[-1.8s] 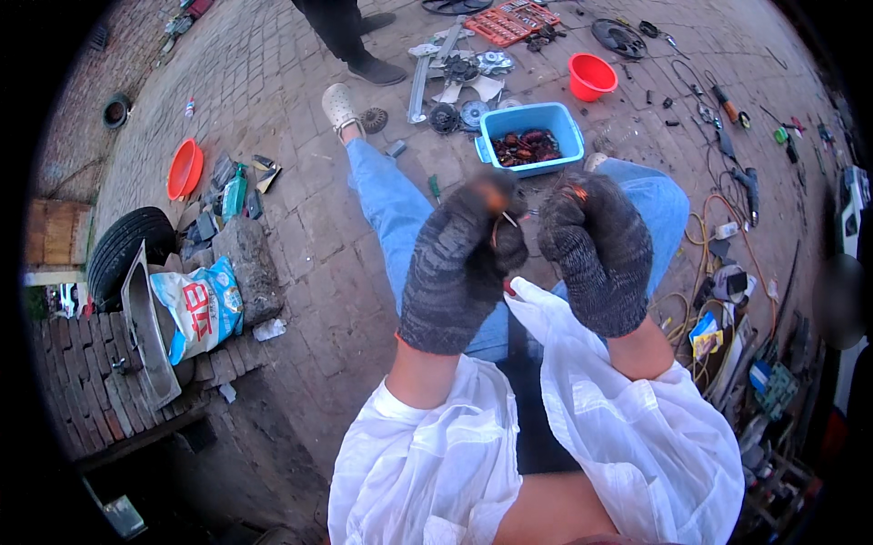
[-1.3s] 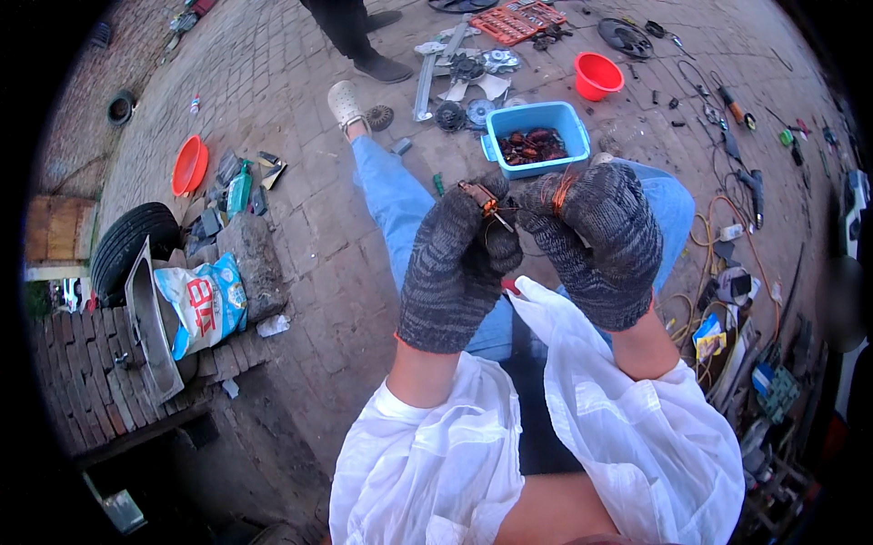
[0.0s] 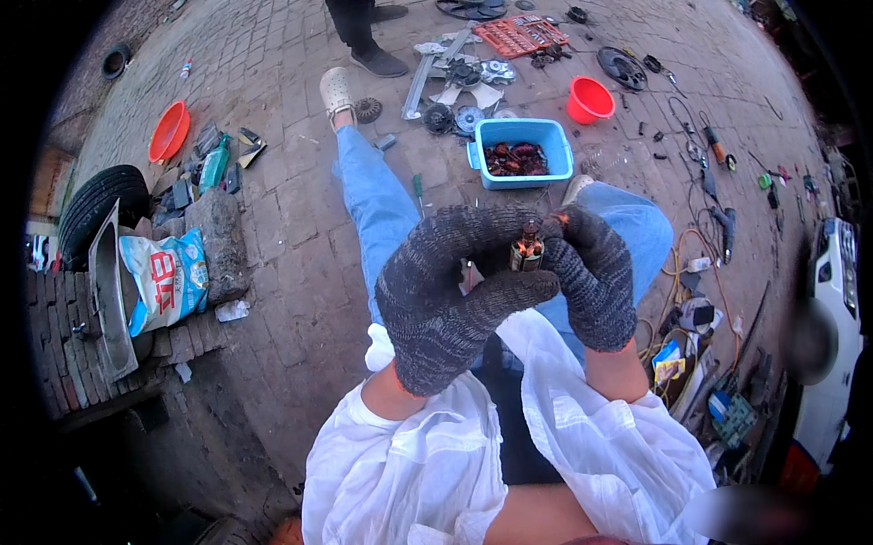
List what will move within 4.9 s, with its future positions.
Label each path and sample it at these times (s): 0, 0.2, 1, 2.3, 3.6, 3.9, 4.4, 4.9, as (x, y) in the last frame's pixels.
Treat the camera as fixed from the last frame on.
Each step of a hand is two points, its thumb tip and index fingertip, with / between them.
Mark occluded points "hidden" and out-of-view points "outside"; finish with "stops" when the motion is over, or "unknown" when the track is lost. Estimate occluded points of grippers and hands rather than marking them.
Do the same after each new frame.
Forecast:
small motor armature: (527, 252) (529, 255) (546, 251) (547, 259) (561, 272) stops
coil of copper wire: (561, 218) (585, 215) (565, 216) (583, 224) (595, 229) stops
left hand: (547, 292)/(514, 222) (550, 288)/(518, 226) (551, 287)/(538, 227) (518, 269)/(516, 209) (540, 292)/(544, 236) (540, 286)/(542, 233) (539, 286)/(542, 235) (546, 288)/(553, 232)
right hand: (545, 249)/(540, 228) (558, 255)/(556, 227) (554, 263)/(538, 224) (530, 287)/(543, 231) (540, 291)/(556, 232) (546, 293)/(563, 227) (541, 286)/(551, 236) (545, 295)/(558, 227)

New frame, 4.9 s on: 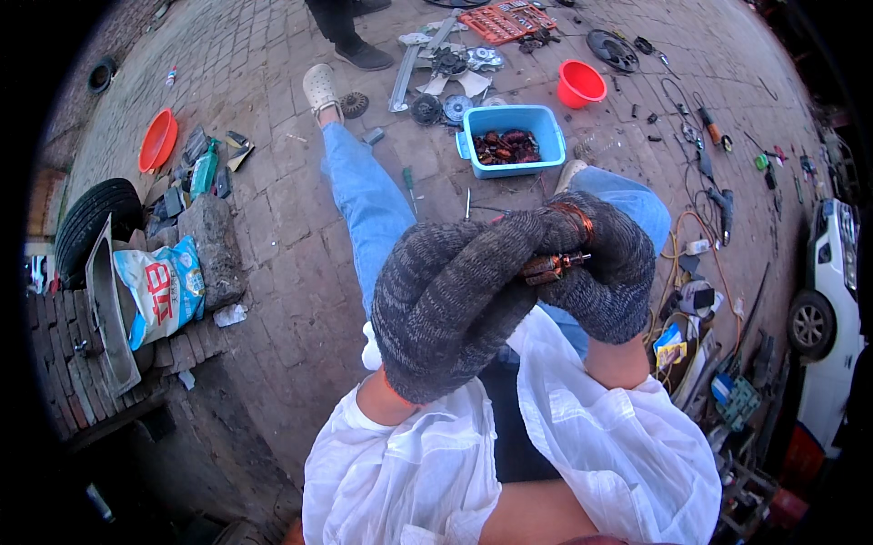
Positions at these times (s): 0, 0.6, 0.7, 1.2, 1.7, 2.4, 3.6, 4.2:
small motor armature: (547, 267) (541, 259) (534, 258) (470, 181) (345, 116) (355, 134) (357, 156) (371, 164)
green-handled screwdriver: (411, 188) (411, 188) (411, 188) (411, 188) (411, 188) (410, 187) (479, 178) (499, 190)
coil of copper wire: (580, 219) (572, 215) (587, 196) (515, 144) hidden hidden (493, 149) (518, 162)
left hand: (534, 288)/(537, 232) (519, 281)/(517, 232) (516, 278)/(511, 229) (455, 194)/(458, 169) (334, 122)/(343, 116) (344, 138)/(350, 135) (354, 168)/(349, 148) (356, 174)/(369, 153)
right hand: (534, 296)/(544, 224) (536, 293)/(546, 221) (550, 273)/(559, 212) (488, 169)/(493, 158) (459, 152)/(462, 156) (419, 181)/(418, 178) (472, 206)/(489, 145) (492, 220)/(513, 155)

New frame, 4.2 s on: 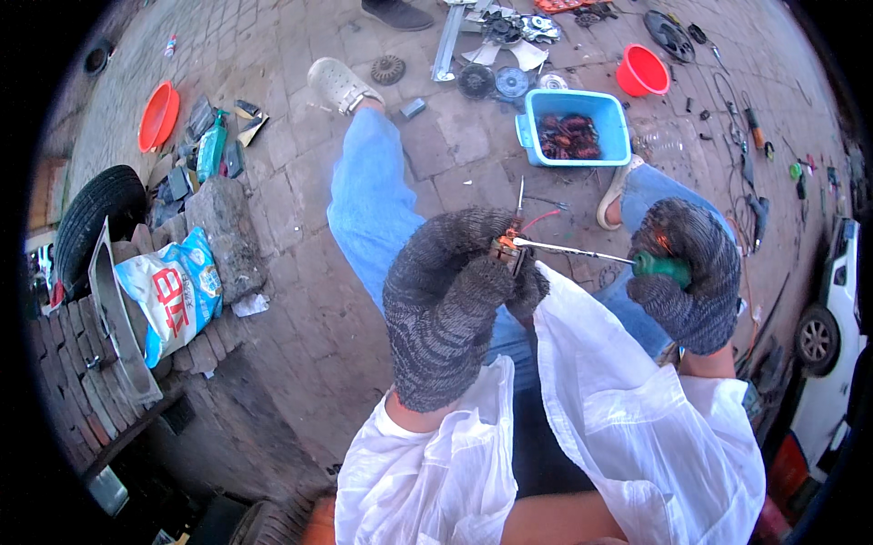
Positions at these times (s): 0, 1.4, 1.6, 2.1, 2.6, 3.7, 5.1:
small motor armature: (507, 249) (479, 236) (479, 234) (479, 232) (495, 234) (504, 242) (507, 248)
green-handled screwdriver: (628, 262) (595, 257) (592, 257) (588, 253) (584, 251) (572, 188) (398, 173)
coil of copper wire: (660, 240) (628, 246) (627, 247) (636, 244) (612, 233) (594, 197) (574, 227)
left hand: (491, 272)/(496, 220) (477, 252)/(465, 220) (473, 251)/(465, 219) (477, 251)/(467, 214) (490, 260)/(475, 215) (498, 267)/(490, 224) (494, 274)/(466, 226)
right hand: (619, 303)/(655, 228) (586, 291)/(621, 243) (584, 288)/(615, 243) (577, 275)/(614, 236) (580, 287)/(604, 228) (588, 208)/(580, 215) (520, 279)/(554, 231)

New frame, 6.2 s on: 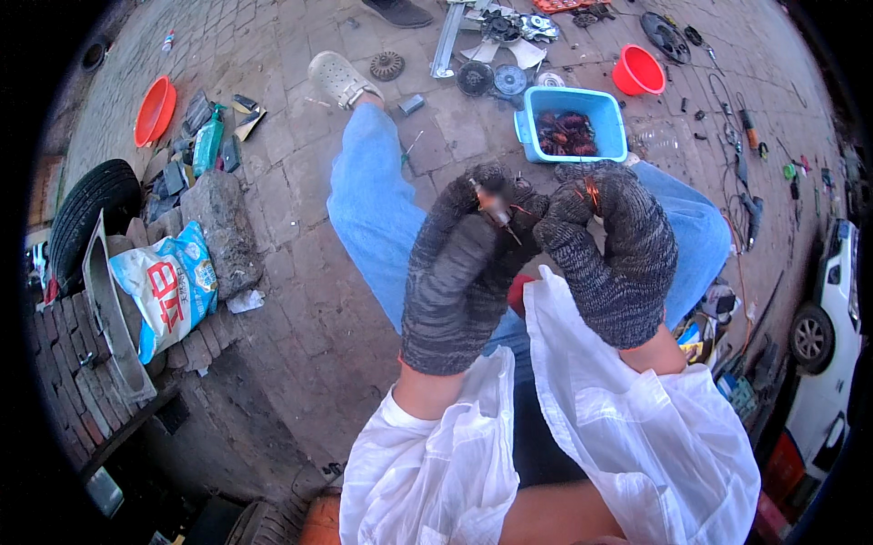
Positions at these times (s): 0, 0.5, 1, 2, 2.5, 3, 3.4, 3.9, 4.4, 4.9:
small motor armature: (492, 207) (504, 231) (417, 201) (638, 235) (641, 238) (640, 217) (632, 262) (621, 309) (629, 325) (623, 315)
coil of copper wire: (592, 193) (604, 236) (658, 180) (652, 300) (670, 308) (680, 314) (684, 263) (678, 253) (682, 271) (670, 282)
left hand: (479, 223)/(483, 180) (529, 265)/(494, 204) (415, 221)/(412, 176) (645, 252)/(633, 206) (650, 257)/(648, 210) (644, 234)/(647, 198) (624, 294)/(635, 228) (649, 296)/(652, 279) (654, 300)/(661, 293) (653, 313)/(658, 288)
right hand: (543, 234)/(566, 200) (575, 296)/(576, 261) (670, 206)/(648, 186) (661, 332)/(623, 323) (682, 342)/(642, 322) (717, 289)/(660, 300) (703, 267)/(668, 238) (703, 243)/(684, 216) (701, 270)/(685, 244) (642, 310)/(640, 279)

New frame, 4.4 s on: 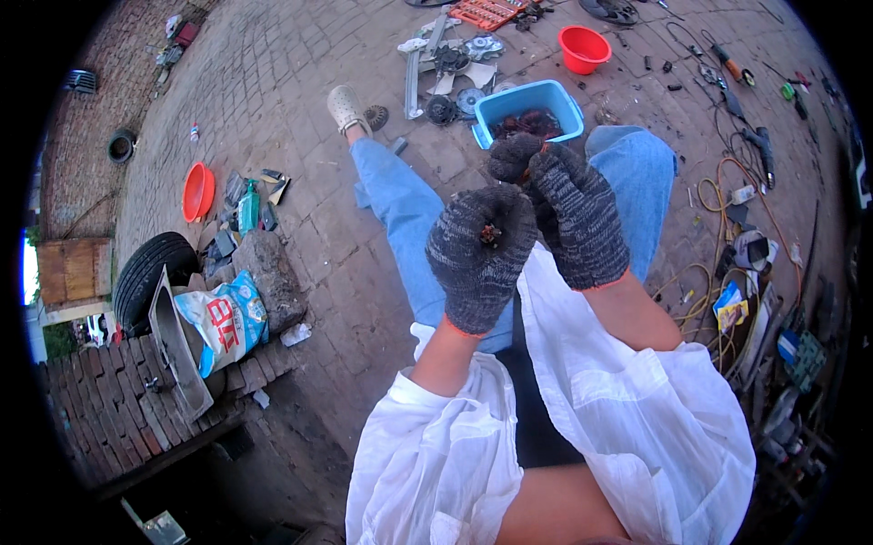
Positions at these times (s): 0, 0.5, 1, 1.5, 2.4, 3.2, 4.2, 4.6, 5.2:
small motor armature: (490, 236) (460, 222) (450, 192) (440, 158) (464, 180) (445, 159) (487, 214) (452, 182) (464, 190)
coil of copper wire: (527, 173) (509, 185) (490, 197) (478, 220) (473, 229) (483, 207) (504, 120) (504, 183) (527, 212)
left hand: (516, 210)/(506, 198) (501, 216)/(489, 192) (430, 173)/(445, 151) (457, 179)/(461, 123) (466, 200)/(494, 156) (459, 171)/(464, 139) (512, 201)/(502, 170) (473, 196)/(471, 163) (470, 204)/(479, 163)
right hand: (546, 164)/(520, 151) (523, 227)/(502, 199) (502, 227)/(480, 208) (494, 242)/(464, 233) (491, 245)/(458, 244) (501, 225)/(470, 220) (512, 146)/(492, 123) (525, 188)/(513, 183) (554, 218)/(524, 200)

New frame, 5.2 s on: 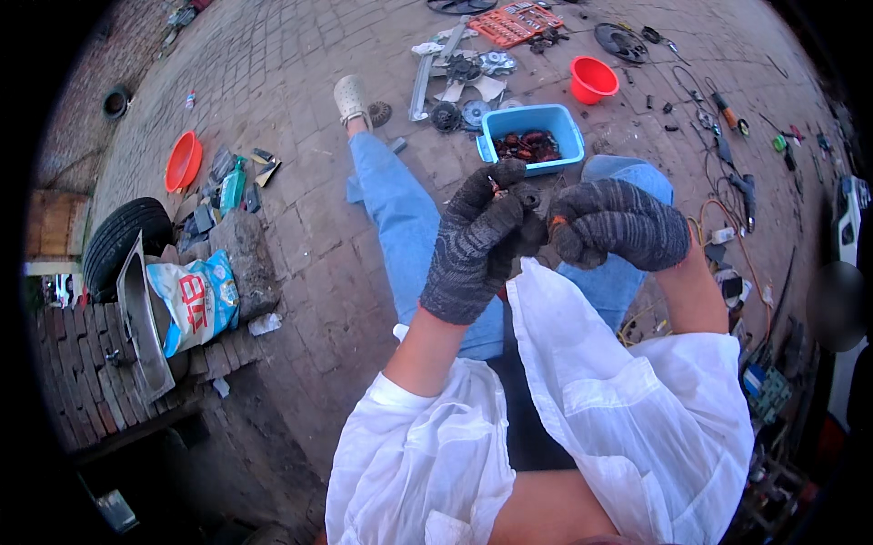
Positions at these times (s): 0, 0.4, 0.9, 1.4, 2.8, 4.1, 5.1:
small motor armature: (498, 193) (522, 209) (496, 223) (491, 219) (547, 217) (513, 193) (530, 184)
coil of copper wire: (557, 222) (589, 201) (599, 201) (531, 136) (615, 168) (694, 208) (692, 159)
left hand: (505, 207)/(514, 170) (532, 225)/(533, 191) (521, 243)/(523, 196) (503, 234)/(499, 196) (534, 224)/(545, 188) (519, 208)/(526, 182) (535, 204)/(532, 172)
right hand: (583, 231)/(554, 211) (614, 216)/(580, 187) (632, 221)/(594, 177) (529, 174)/(511, 162) (728, 156)/(599, 149) (721, 213)/(646, 171) (826, 282)/(759, 125)

